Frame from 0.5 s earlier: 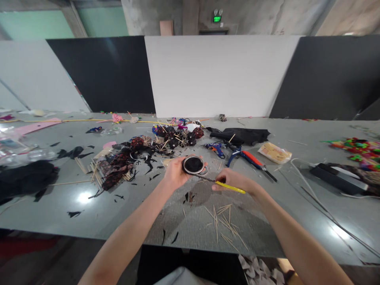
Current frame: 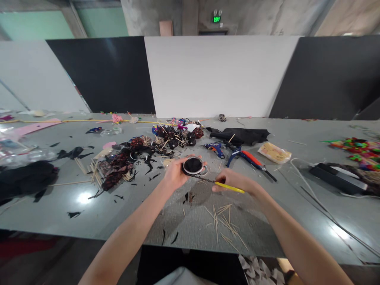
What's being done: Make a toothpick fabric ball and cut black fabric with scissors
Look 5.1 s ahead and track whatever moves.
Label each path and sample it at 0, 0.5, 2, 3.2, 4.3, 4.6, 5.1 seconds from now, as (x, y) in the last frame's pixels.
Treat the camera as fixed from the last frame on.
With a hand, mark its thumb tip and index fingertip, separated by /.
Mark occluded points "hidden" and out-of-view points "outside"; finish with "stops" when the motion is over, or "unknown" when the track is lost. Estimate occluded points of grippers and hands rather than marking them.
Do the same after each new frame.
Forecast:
round black fabric-covered piece with pale rim: (192, 166) (193, 167) (194, 167) (194, 168) (193, 167) (198, 172) (200, 175)
scissors with yellow and red handles: (216, 183) (216, 184) (213, 184) (212, 184) (214, 165) stops
left hand: (188, 159)/(194, 153) (191, 164)/(194, 153) (191, 164)/(194, 154) (193, 165)/(195, 156) (190, 168)/(193, 155) (194, 173)/(197, 159) (197, 169)/(201, 163)
right hand: (212, 191)/(227, 188) (212, 191)/(226, 189) (208, 190)/(224, 191) (206, 192)/(222, 190) (207, 173)/(215, 169) (209, 166)/(211, 168) (207, 170)/(208, 172)

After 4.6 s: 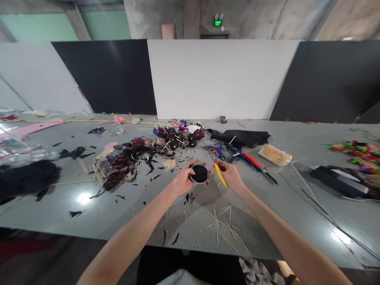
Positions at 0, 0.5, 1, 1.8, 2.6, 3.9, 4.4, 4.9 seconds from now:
left hand: (195, 174)/(198, 160) (198, 170)/(202, 164) (196, 167)/(201, 166) (197, 167)/(207, 166) (199, 168)/(206, 165) (197, 164)/(204, 161) (193, 162)/(201, 160) (198, 162)/(203, 156)
right hand: (210, 168)/(212, 169) (208, 171)/(209, 173) (210, 169)/(213, 174) (208, 172)/(210, 173) (207, 173)/(209, 173) (210, 168)/(212, 167) (210, 168)/(212, 167) (214, 169)/(221, 167)

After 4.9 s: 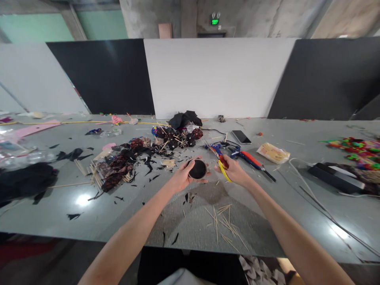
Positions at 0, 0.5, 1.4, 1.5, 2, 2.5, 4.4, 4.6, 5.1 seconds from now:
scissors with yellow and red handles: (220, 162) (225, 169) (226, 171) (226, 171) (225, 172) (226, 173) (224, 168) (225, 165) (215, 163)
left hand: (196, 161)/(202, 156) (194, 160)/(199, 151) (196, 162)/(197, 150) (196, 162)/(197, 150) (196, 162)/(199, 151) (197, 163)/(200, 151) (193, 160)/(195, 167) (193, 159)/(196, 165) (199, 164)/(203, 167)
right hand: (213, 168)/(220, 166) (219, 176)/(227, 175) (220, 179)/(231, 178) (219, 179)/(231, 179) (219, 180)/(229, 180) (220, 181)/(232, 180) (218, 174)/(233, 176) (216, 170)/(229, 173) (206, 169)/(208, 170)

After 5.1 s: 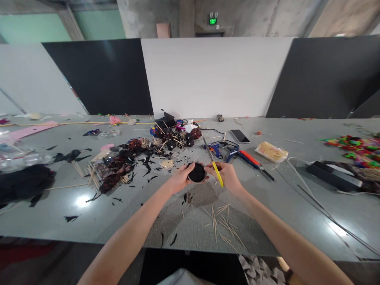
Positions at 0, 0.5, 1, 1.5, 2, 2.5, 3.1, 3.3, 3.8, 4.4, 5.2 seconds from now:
round black fabric-covered piece with pale rim: (197, 173) (200, 186) (201, 177) (202, 171) (201, 170) (200, 171) (199, 170) (199, 170) (198, 173) stops
scissors with yellow and red handles: (214, 163) (210, 169) (214, 164) (221, 160) (218, 160) (217, 162) (217, 162) (219, 162) (222, 171) (220, 173) (221, 174)
left hand: (197, 164)/(201, 167) (204, 177)/(199, 184) (201, 170)/(202, 174) (200, 168)/(202, 169) (199, 166)/(200, 171) (198, 165)/(201, 167) (198, 165)/(196, 175) (199, 167)/(197, 174) (199, 168)/(192, 176) (200, 171)/(194, 179) (200, 170)/(190, 178)
right hand: (204, 169)/(207, 169) (203, 179)/(204, 177) (205, 172)/(207, 173) (208, 166)/(210, 168) (207, 167)/(210, 168) (207, 168)/(209, 169) (207, 169)/(214, 169) (209, 173)/(219, 166) (217, 184)/(226, 176) (215, 185)/(226, 179) (216, 180)/(230, 180)

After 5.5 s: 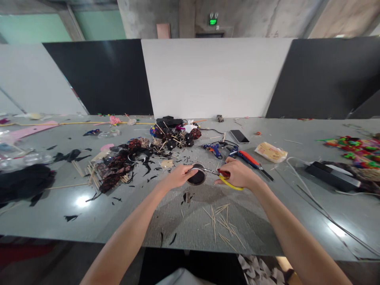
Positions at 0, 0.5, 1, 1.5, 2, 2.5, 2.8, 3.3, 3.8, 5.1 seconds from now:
scissors with yellow and red handles: (220, 174) (219, 174) (220, 169) (224, 158) (214, 167) stops
left hand: (199, 170)/(189, 177) (199, 171)/(187, 177) (198, 170)/(193, 178) (198, 165)/(198, 173) (201, 167)/(202, 171) (197, 166)/(199, 167) (198, 167)/(201, 169) stops
right hand: (216, 181)/(229, 180) (216, 179)/(228, 180) (214, 172)/(226, 175) (216, 160)/(222, 165) (206, 172)/(210, 168) (208, 170)/(210, 165) stops

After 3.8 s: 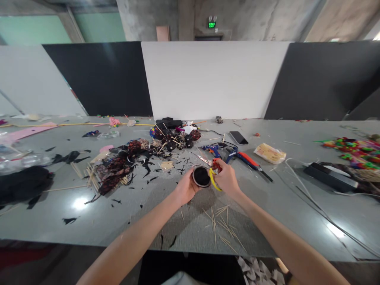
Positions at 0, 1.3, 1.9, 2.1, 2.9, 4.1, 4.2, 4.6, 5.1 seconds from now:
round black fabric-covered piece with pale rim: (202, 177) (203, 177) (195, 170) (193, 168) (196, 174) stops
scissors with yellow and red handles: (211, 167) (211, 166) (221, 178) (222, 184) (222, 187) (220, 186) (220, 186) (218, 186) (217, 188)
left hand: (195, 169)/(202, 169) (196, 170)/(202, 170) (188, 163)/(197, 164) (186, 161)/(196, 162) (191, 166)/(197, 166) stops
right hand: (211, 172)/(211, 164) (211, 172)/(212, 164) (221, 184)/(223, 187) (223, 190)/(230, 196) (221, 196)/(231, 194) (219, 196)/(231, 190) (219, 195)/(230, 190) (215, 195)/(228, 192) (215, 197)/(229, 190)

